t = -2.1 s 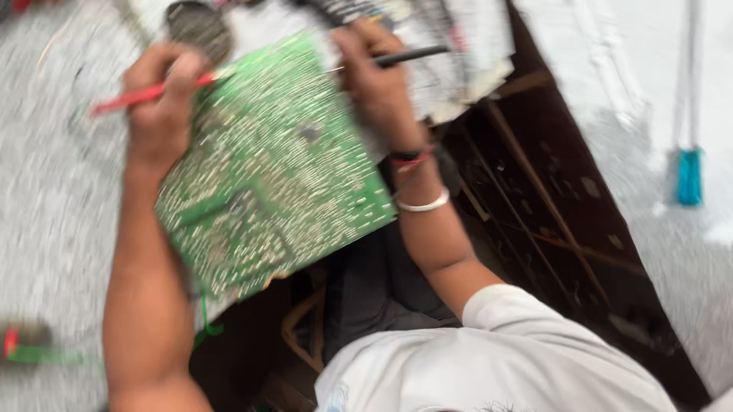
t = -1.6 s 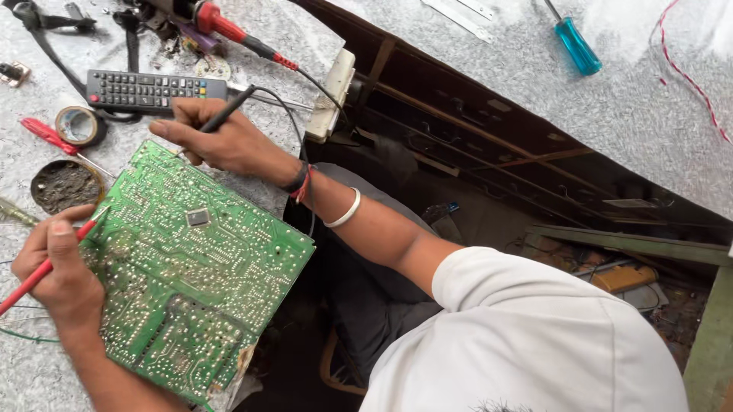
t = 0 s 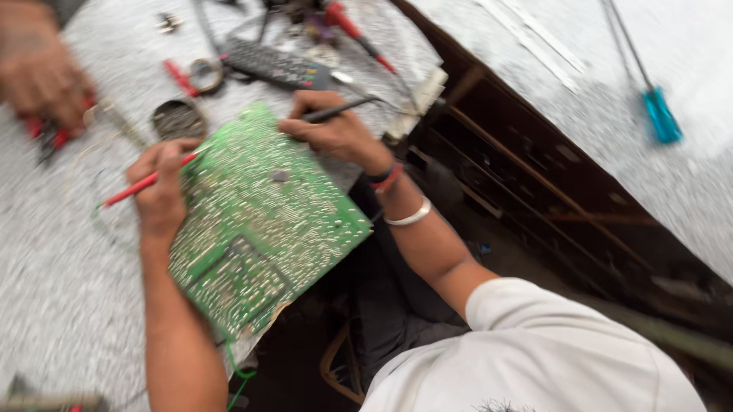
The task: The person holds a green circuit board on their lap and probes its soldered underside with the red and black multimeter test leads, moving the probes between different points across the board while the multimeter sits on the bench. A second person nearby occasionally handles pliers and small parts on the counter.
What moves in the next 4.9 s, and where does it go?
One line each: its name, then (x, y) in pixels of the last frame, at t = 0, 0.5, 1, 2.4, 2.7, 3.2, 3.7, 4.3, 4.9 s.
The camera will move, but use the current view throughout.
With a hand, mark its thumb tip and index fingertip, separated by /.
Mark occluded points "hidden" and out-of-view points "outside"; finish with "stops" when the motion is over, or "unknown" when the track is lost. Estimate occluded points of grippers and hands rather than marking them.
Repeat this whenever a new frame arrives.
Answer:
green circuit board: (266, 220) (270, 212) (270, 206) (277, 216) (272, 209) (272, 205) (269, 215) (258, 232) (259, 231)
red multimeter probe: (151, 179) (161, 170) (163, 165) (156, 176) (160, 172) (160, 162) (166, 163) (152, 177) (151, 180)
black multimeter probe: (330, 112) (339, 99) (342, 102) hidden (347, 83) (341, 81) (342, 88) (327, 108) (329, 104)
left hand: (171, 147)/(193, 149) (182, 138)/(202, 140) (183, 135)/(204, 136) (186, 152)/(192, 159) (182, 139)/(202, 141) (187, 135)/(206, 142) (192, 139)/(211, 146) (182, 149)/(201, 156) (181, 151)/(200, 158)
right hand: (281, 125)/(294, 131) (282, 113)/(298, 119) (282, 109)/(300, 113) (306, 109)/(301, 107) (300, 107)/(311, 89) (298, 105)/(311, 91) (298, 122)/(312, 106) (291, 137)/(300, 124) (291, 134)/(297, 122)

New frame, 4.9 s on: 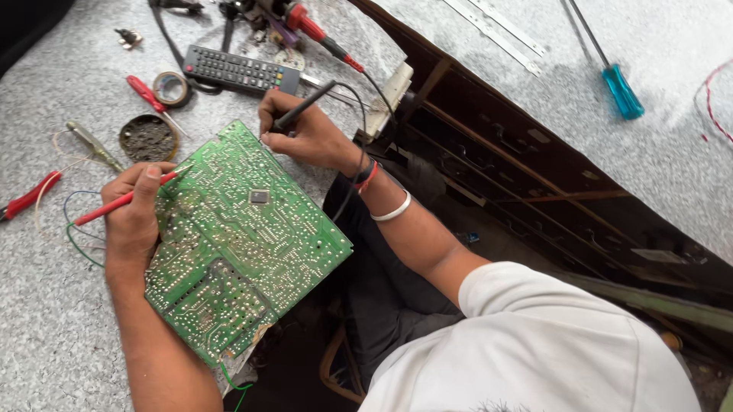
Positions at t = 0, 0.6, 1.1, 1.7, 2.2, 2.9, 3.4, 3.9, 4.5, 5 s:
green circuit board: (243, 240) (250, 229) (249, 220) (249, 221) (248, 228) stops
red multimeter probe: (126, 199) (137, 188) (145, 176) (143, 177) (138, 185) stops
black multimeter probe: (300, 108) (310, 103) (324, 93) (326, 91) (321, 101) (320, 101) (318, 105) (321, 101) stops
left hand: (155, 168)/(175, 173) (162, 161)/(183, 163) (168, 151)/(189, 162) (165, 152)/(186, 162) (164, 158)/(186, 161) stops
right hand: (265, 140)/(270, 128) (267, 124)/(266, 121) (282, 102)/(274, 113) (284, 103)/(279, 117) (279, 109)/(275, 125) stops

